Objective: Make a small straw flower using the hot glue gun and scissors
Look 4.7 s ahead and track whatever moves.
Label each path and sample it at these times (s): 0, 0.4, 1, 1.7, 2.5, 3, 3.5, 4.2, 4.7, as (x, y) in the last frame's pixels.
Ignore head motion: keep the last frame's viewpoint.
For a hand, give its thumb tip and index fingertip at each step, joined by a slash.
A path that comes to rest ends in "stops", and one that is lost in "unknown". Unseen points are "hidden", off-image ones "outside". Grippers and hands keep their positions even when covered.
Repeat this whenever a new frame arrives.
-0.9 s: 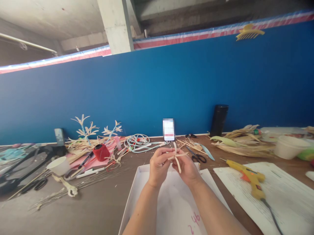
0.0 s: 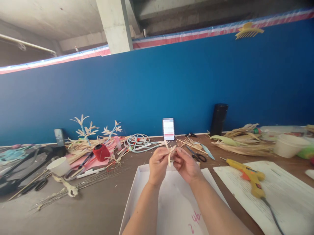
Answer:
small straw flower: (170, 152) (170, 150) (170, 150) (173, 152) (170, 150) (168, 151) (170, 151) (169, 150) (161, 148)
left hand: (171, 154)/(173, 152) (168, 150)/(168, 151) (168, 150)/(168, 152) (172, 155)/(173, 155) (171, 153)/(171, 154) (168, 153)/(169, 155) (172, 154)/(168, 148) (167, 152)/(168, 150) (162, 150)/(163, 149)
right hand: (178, 150)/(178, 151) (175, 152)/(174, 150) (171, 153)/(171, 155) (175, 151)/(172, 148) (169, 157)/(167, 155) (168, 154)/(166, 154) (169, 154)/(169, 158) (167, 155)/(165, 155) (187, 148)/(186, 148)

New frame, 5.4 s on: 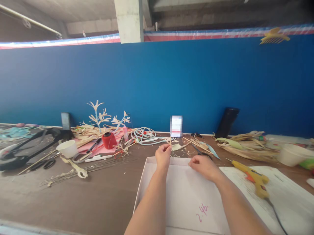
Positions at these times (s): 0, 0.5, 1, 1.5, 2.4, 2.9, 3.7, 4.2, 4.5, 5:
long straw petal strip: (200, 168) (200, 168) (200, 168) (200, 168) (200, 168) (200, 168) (200, 168) (200, 168) (197, 163) (192, 153)
short straw strip: (189, 155) (186, 142) (188, 157) (190, 172) stops
right hand: (190, 164)/(191, 167) (186, 142)/(186, 146) (197, 157)/(197, 161) (201, 166)/(200, 169) (201, 165)/(201, 168) (204, 167)/(206, 172) (201, 160)/(202, 165) (204, 169)/(207, 173) unknown

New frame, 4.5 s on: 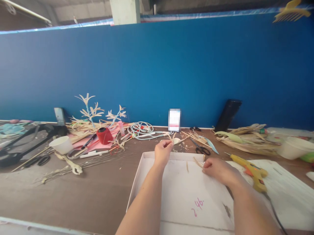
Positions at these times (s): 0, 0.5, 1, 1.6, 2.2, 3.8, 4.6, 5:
small straw flower: (172, 138) (172, 139) (171, 137) (177, 140) (180, 141) (179, 142) (178, 141) (177, 140)
yellow hot glue gun: (253, 170) (253, 170) (253, 170) (253, 170) (253, 170) (252, 168) (255, 155) (215, 147)
long straw petal strip: (194, 158) (189, 148) (186, 135) (185, 143) (187, 145) hidden hidden hidden
left hand: (173, 143)/(173, 143) (174, 143)/(174, 143) (174, 141)/(174, 141) (178, 145)/(179, 144) (181, 146)/(181, 145) (180, 145)/(179, 147) (178, 144)/(177, 146) (177, 143)/(176, 145)

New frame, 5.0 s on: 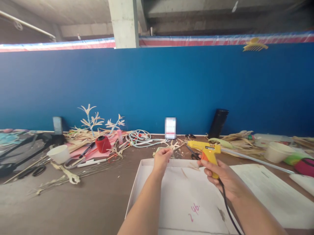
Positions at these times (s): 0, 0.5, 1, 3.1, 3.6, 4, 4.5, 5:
yellow hot glue gun: (207, 152) (200, 155) (196, 155) hidden (252, 178) stops
right hand: (203, 161)/(202, 157) (196, 162)/(194, 158) (192, 162)/(191, 159) (210, 155)/(207, 153) (181, 150)/(180, 150) (180, 150)/(177, 152) stops

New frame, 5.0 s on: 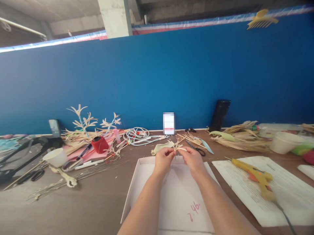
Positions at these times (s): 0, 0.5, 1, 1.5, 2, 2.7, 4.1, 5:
right hand: (179, 148)/(177, 150) (179, 149)/(177, 149) (180, 149)/(177, 150) (179, 149)/(177, 147) (177, 150)/(178, 145) (175, 151)/(177, 146) (185, 144)/(180, 146) (184, 145)/(181, 150)

